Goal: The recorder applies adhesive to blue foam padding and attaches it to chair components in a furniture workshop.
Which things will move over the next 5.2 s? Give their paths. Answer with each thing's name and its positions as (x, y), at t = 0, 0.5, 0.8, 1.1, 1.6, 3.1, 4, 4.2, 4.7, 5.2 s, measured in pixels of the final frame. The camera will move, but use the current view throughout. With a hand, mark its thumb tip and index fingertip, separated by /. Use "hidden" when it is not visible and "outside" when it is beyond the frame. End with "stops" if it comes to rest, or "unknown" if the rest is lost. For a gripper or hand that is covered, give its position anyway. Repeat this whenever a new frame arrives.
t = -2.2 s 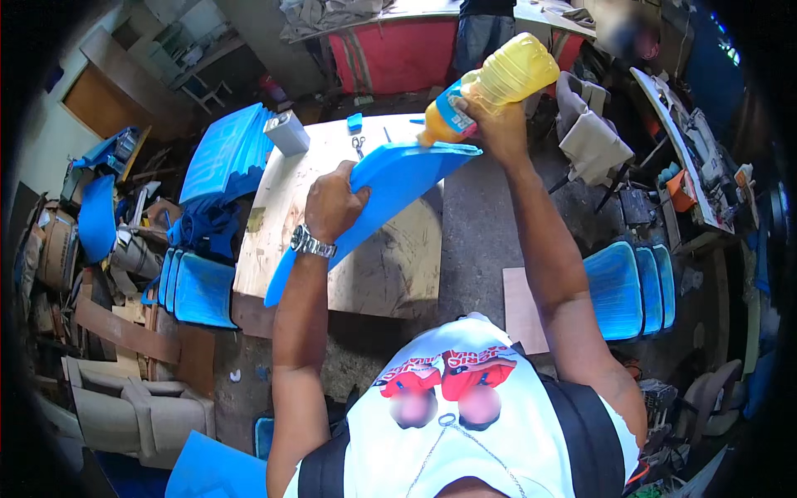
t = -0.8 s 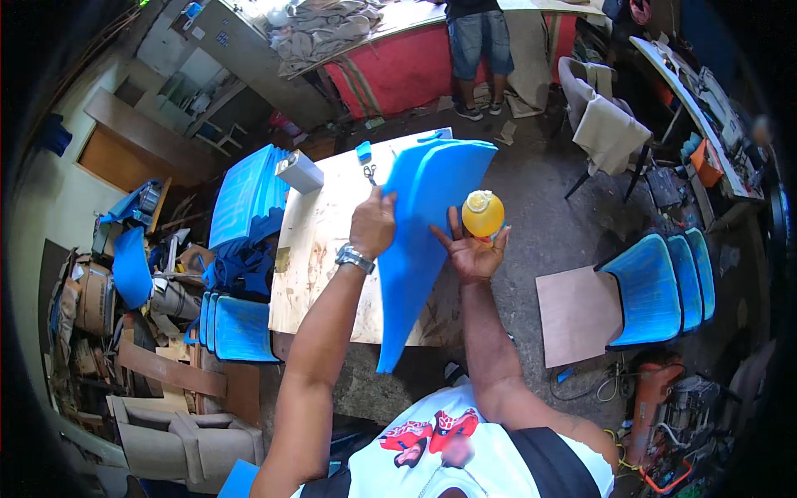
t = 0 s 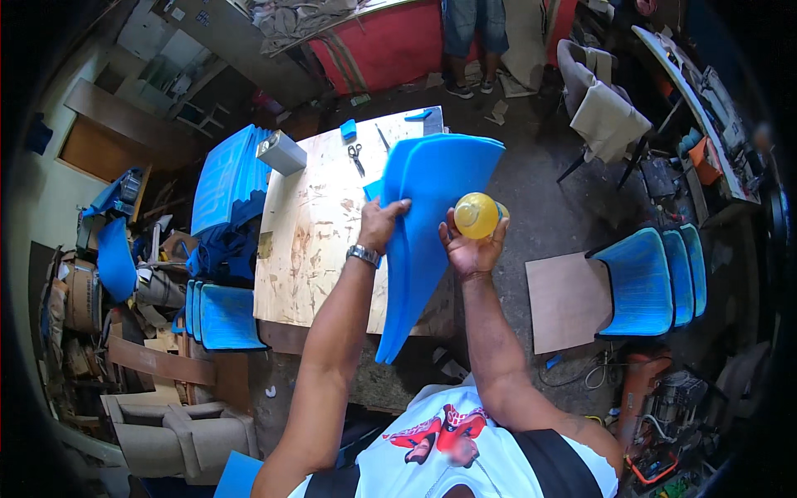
stack of blue foam sheets: (426, 218) (456, 207) (455, 197) (465, 185) (422, 192) (377, 165) (376, 178) (369, 171) (326, 154) (366, 143)
plastic bottle of yellow adhesive: (479, 215) (505, 227) (500, 214) (496, 218) (496, 223) (441, 195) (414, 193) (389, 199) (440, 164) (454, 142)
left hand: (408, 201)/(405, 198) (462, 189)/(459, 185) (452, 167)/(460, 179) (458, 168)/(464, 180) (371, 141)/(375, 137) (332, 144)/(331, 141) (360, 211)/(358, 167) (351, 218)/(330, 175) (256, 158)/(243, 126) (317, 140)/(315, 98)
right hand: (509, 221)/(475, 200) (536, 234)/(502, 209) (534, 222)/(493, 193) (532, 230)/(503, 194) (525, 231)/(502, 204) (474, 204)/(447, 172) (453, 196)/(409, 166) (429, 195)/(383, 169) (475, 168)/(436, 137) (481, 144)/(451, 125)

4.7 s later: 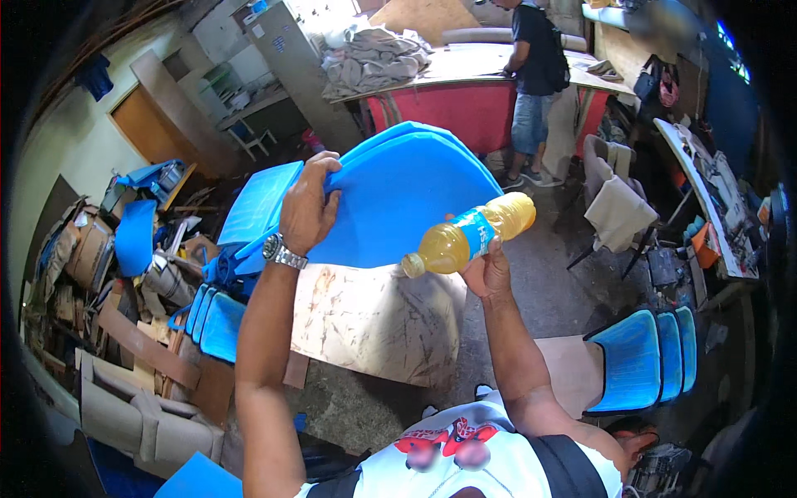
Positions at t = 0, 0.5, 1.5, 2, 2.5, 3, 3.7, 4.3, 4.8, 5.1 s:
stack of blue foam sheets: (392, 205) (422, 205) (436, 228) (442, 238) (441, 244) (435, 244) (434, 239) (458, 244) (442, 237) (443, 224)
plastic bottle of yellow adhesive: (473, 233) (486, 218) (496, 64) (563, 84) (555, 102) (584, 131) (581, 95) (556, 87) (641, 145) (554, 225)
left hand: (334, 192)/(335, 164) (390, 193)/(397, 161) (439, 173)/(430, 150) (437, 187)/(432, 163) (420, 200)/(416, 178) (406, 204)/(400, 185) (433, 191)/(417, 155) (468, 198)/(458, 151) (445, 189)/(423, 139) (456, 168)/(432, 123)
right hand: (500, 239)/(474, 211) (506, 222)/(486, 203) (476, 83)/(500, 53) (538, 101)/(550, 74) (536, 116)/(549, 93) (563, 135)/(571, 118) (550, 108)/(552, 90) (528, 107)/(559, 77) (639, 133)/(628, 131) (582, 239)/(552, 217)

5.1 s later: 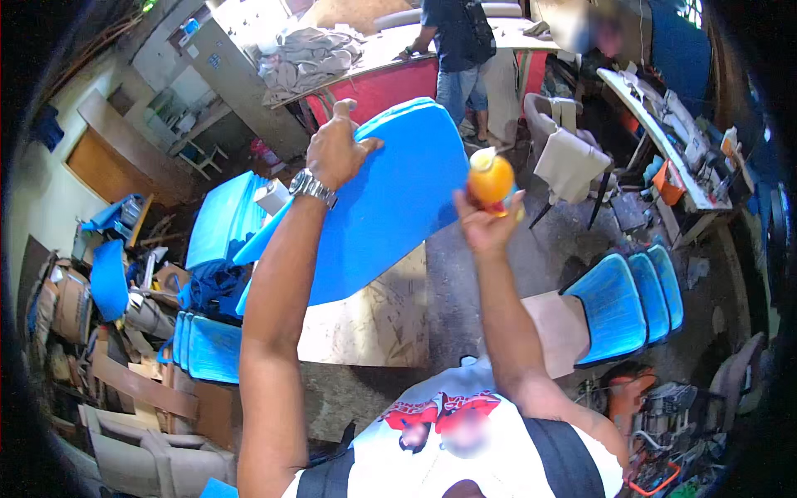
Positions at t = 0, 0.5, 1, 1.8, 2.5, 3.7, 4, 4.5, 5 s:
stack of blue foam sheets: (374, 199) (281, 218) (181, 297) (385, 299) (398, 302) (373, 319) (383, 316) (374, 318) (373, 323)
plastic bottle of yellow adhesive: (492, 182) (483, 169) (476, 224) (569, 297) (539, 304) (501, 322) (473, 328) (465, 322) (463, 317)
left hand: (376, 144)/(347, 107) (172, 152)/(140, 144) (87, 238)/(82, 212) (432, 270)/(412, 260) (447, 319)/(433, 311) (348, 376)/(352, 379) (338, 360)/(337, 359) (344, 374)/(345, 373) (311, 358)/(313, 355)
right hand: (524, 190)/(489, 174) (516, 176)/(471, 159) (502, 228)/(475, 215) (589, 297)/(570, 288) (543, 306)/(540, 301) (519, 319)/(504, 317) (483, 325)/(473, 323) (470, 321)/(463, 320) (464, 317)/(461, 313)

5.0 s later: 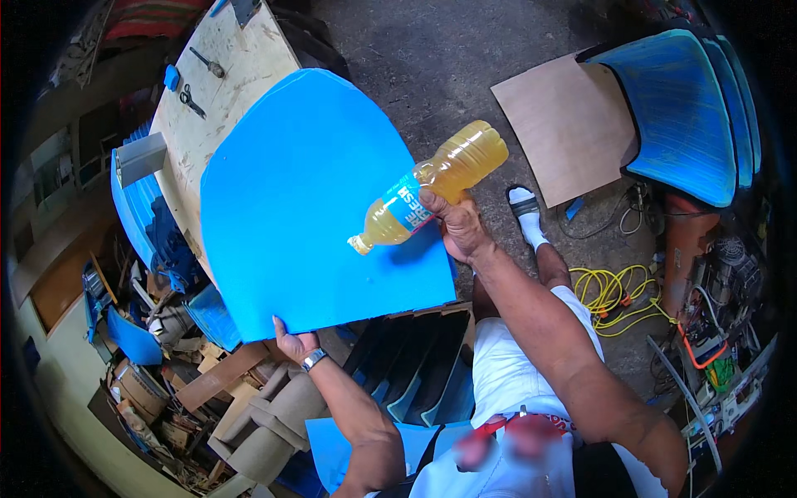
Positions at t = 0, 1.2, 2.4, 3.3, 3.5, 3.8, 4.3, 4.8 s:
plastic bottle of yellow adhesive: (427, 188) (410, 194) (492, 151) (388, 36) (451, 90) (553, 48) (435, 67) (383, 37)
left hand: (274, 317)/(276, 304) (294, 312)/(296, 300) unknown
right hand: (427, 196)/(422, 174) (382, 231)/(389, 197) (482, 164)/(479, 149) (376, 42)/(377, 43) (441, 98)/(438, 87) (533, 77)/(530, 56) (414, 93)/(415, 78) (374, 51)/(377, 46)

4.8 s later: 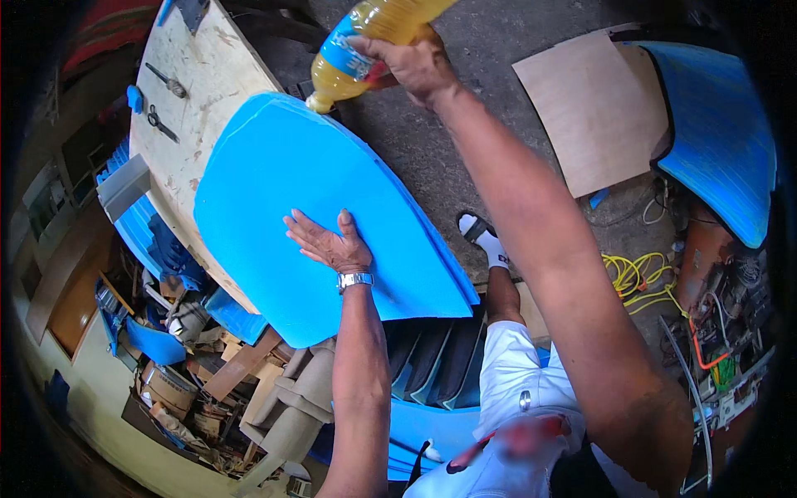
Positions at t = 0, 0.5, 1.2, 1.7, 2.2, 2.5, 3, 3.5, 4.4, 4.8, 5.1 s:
plastic bottle of yellow adhesive: (374, 31) (401, 30) (492, 137) (495, 132) (554, 190) (505, 141) (479, 117) (485, 129) (639, 253) (527, 189) (539, 247)
right hand: (363, 55)/(366, 44) (384, 73)/(376, 55) (460, 166)/(458, 131) (471, 152)/(468, 128) (541, 205)/(533, 181) (479, 180)/(475, 162) (459, 148)/(457, 132) (463, 158)/(461, 144) (554, 268)/(563, 241) (502, 210)/(500, 184) (515, 268)/(521, 244)

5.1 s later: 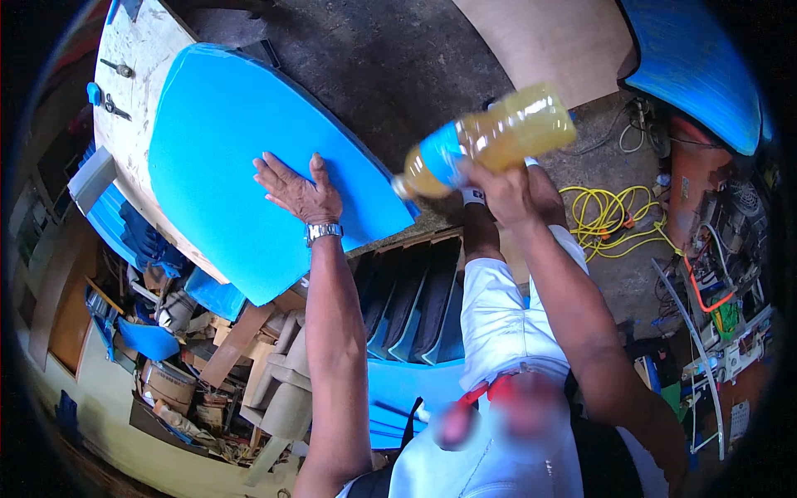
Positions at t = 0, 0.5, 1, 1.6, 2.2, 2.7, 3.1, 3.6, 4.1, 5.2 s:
stack of blue foam sheets: (265, 172) (265, 172) (265, 172) (265, 172) (265, 172) (268, 161) (266, 166) (168, 324) (194, 394) (248, 431)
plastic bottle of yellow adhesive: (486, 142) (483, 125) (495, 141) (506, 183) (483, 170) (613, 136) (652, 113) (401, 111) (278, 218) (276, 128)
right hand: (460, 167)/(465, 141) (461, 141)/(461, 123) (474, 162)/(470, 143) (488, 199)/(489, 176) (468, 185)/(468, 167) (631, 128)/(600, 120) (685, 98)/(647, 92) (388, 58)/(391, 91) (262, 181)/(278, 203) (338, 168)/(350, 188)

